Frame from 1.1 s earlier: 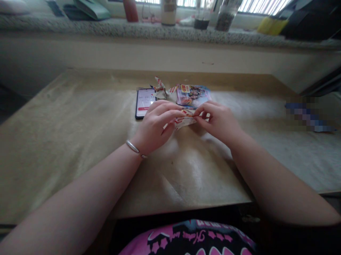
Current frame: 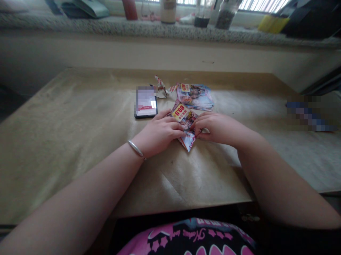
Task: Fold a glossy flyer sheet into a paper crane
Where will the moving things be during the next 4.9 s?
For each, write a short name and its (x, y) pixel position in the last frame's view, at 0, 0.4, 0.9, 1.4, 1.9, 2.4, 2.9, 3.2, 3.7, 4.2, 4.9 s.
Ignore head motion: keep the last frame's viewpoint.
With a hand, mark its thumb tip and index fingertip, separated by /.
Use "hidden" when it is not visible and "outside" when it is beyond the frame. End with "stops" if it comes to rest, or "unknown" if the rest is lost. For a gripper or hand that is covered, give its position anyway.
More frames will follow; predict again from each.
left hand: (180, 135)/(185, 138) (180, 140)/(183, 142) (183, 145)/(182, 148) (184, 145)/(185, 148) (184, 143)/(188, 144) (184, 143)/(189, 144) (184, 143)/(189, 143) (182, 143)/(188, 142) (181, 143)/(188, 136) (181, 144)/(183, 138) (184, 147)/(193, 113)
right hand: (197, 135)/(196, 138) (198, 135)/(195, 137) (198, 133)/(194, 133) (196, 129)/(194, 131) (193, 127)/(192, 128) (195, 121)/(194, 121) (198, 118)/(197, 119) (197, 117)/(197, 118) (193, 117)/(196, 108) (191, 122)/(194, 121) (190, 124)/(191, 122)

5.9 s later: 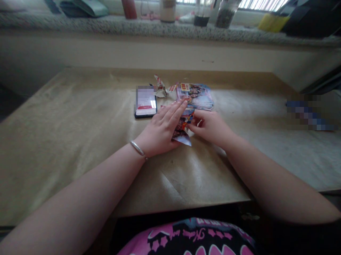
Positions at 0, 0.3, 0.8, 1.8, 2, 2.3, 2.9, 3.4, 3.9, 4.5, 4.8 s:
partly folded glossy flyer sheet: (182, 126) (181, 124) (179, 119) (177, 117) (177, 115) (180, 114) (180, 114) (180, 116) (179, 116) (183, 114) (184, 116)
left hand: (183, 138)/(186, 106) (182, 135)/(184, 100) (183, 129)/(180, 91) (185, 129)/(182, 94) (186, 127)/(184, 97) (185, 122)/(185, 103) (182, 120)/(186, 102) (180, 118)/(186, 106) (181, 116)/(180, 111) (185, 117)/(179, 117) (184, 118)/(178, 120)
right hand: (188, 126)/(195, 127) (189, 126)/(191, 129) (190, 122)/(189, 121) (192, 121)/(189, 123) (193, 118)/(190, 121) (193, 118)/(190, 119) (192, 119)/(188, 121) (188, 120)/(187, 116) (191, 119)/(188, 120) (190, 117)/(188, 118) (193, 116)/(191, 119)

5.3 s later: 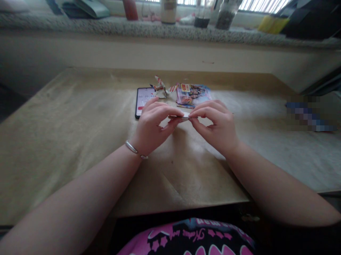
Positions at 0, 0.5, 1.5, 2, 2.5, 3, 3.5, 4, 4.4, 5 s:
left hand: (184, 120)/(182, 120) (183, 118)/(180, 120) (182, 118)/(180, 119) (182, 121)/(182, 123) (185, 122)/(182, 124) (185, 125)/(184, 127) (183, 124)/(181, 127) (181, 124)/(179, 127) (180, 121)/(179, 125) (180, 121)/(177, 124)
right hand: (192, 118)/(190, 121) (192, 120)/(194, 122) (195, 119)/(196, 122) (191, 123)/(190, 125) (191, 124)/(191, 126) (192, 126)/(191, 128) (194, 124)/(193, 126) (196, 122)/(195, 124) (198, 121)/(197, 123) (196, 120)/(194, 122)

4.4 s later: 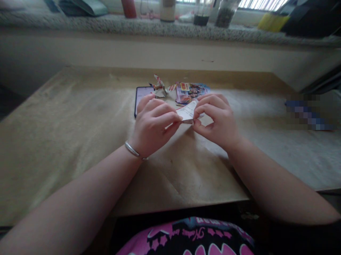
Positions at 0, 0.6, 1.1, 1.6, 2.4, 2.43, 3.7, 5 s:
partly folded glossy flyer sheet: (186, 113) (185, 113) (185, 110) (182, 105) (181, 111) (181, 111) (179, 116) (179, 116)
left hand: (180, 120)/(179, 124) (180, 120)/(177, 122) (182, 120)/(178, 121) (167, 107)/(172, 109) (171, 119)/(176, 129) (171, 119)/(175, 129) (174, 125)/(169, 127) (180, 133)/(184, 129)
right hand: (198, 119)/(197, 121) (195, 119)/(194, 120) (194, 118)/(193, 120) (193, 114)/(192, 117) (192, 118)/(185, 111) (193, 117)/(185, 113) (195, 124)/(191, 127) (193, 115)/(192, 116)

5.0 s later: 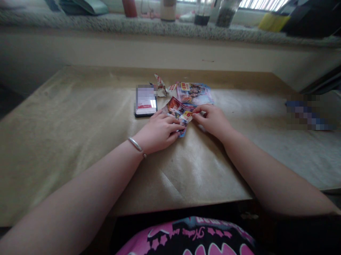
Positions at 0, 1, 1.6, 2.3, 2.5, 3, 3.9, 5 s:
partly folded glossy flyer sheet: (179, 115) (180, 116) (180, 116) (180, 117) (182, 118) (181, 125) (177, 122) (176, 119)
left hand: (180, 133)/(185, 129) (179, 139)/(190, 134) (180, 140)/(193, 136) (182, 140)/(190, 136) (182, 139)/(187, 129) (181, 140)/(188, 107) (180, 128)/(184, 99) (185, 119)/(182, 118)
right hand: (193, 115)/(192, 116) (190, 115)/(186, 110) (188, 116)/(184, 110) (189, 110)/(195, 115) (190, 111)/(195, 116) (189, 120)/(190, 120) (187, 120)/(187, 119) (184, 123)/(182, 122)

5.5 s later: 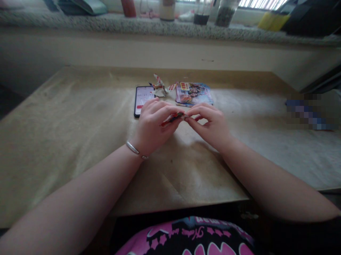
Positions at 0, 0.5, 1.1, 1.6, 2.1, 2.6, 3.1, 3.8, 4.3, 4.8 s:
partly folded glossy flyer sheet: (176, 117) (176, 118) (178, 119) (183, 114) (184, 113) (184, 114) (183, 115) (182, 115) (182, 117) (183, 119)
left hand: (183, 119)/(181, 116) (183, 118)/(182, 118) (182, 118)/(181, 119) (182, 117)/(180, 118) (180, 117)/(180, 117) (180, 116)/(178, 117) (182, 118)/(177, 121) (182, 120)/(177, 122) (181, 121)/(178, 126) (182, 123)/(177, 129)
right hand: (187, 119)/(183, 120) (187, 118)/(184, 120) (185, 121)/(183, 121) (190, 116)/(189, 117) (192, 115)/(193, 118) (190, 119)/(192, 118) (188, 122)/(189, 123) (188, 122)/(188, 124) (187, 124)/(185, 125) (188, 126)/(184, 127)

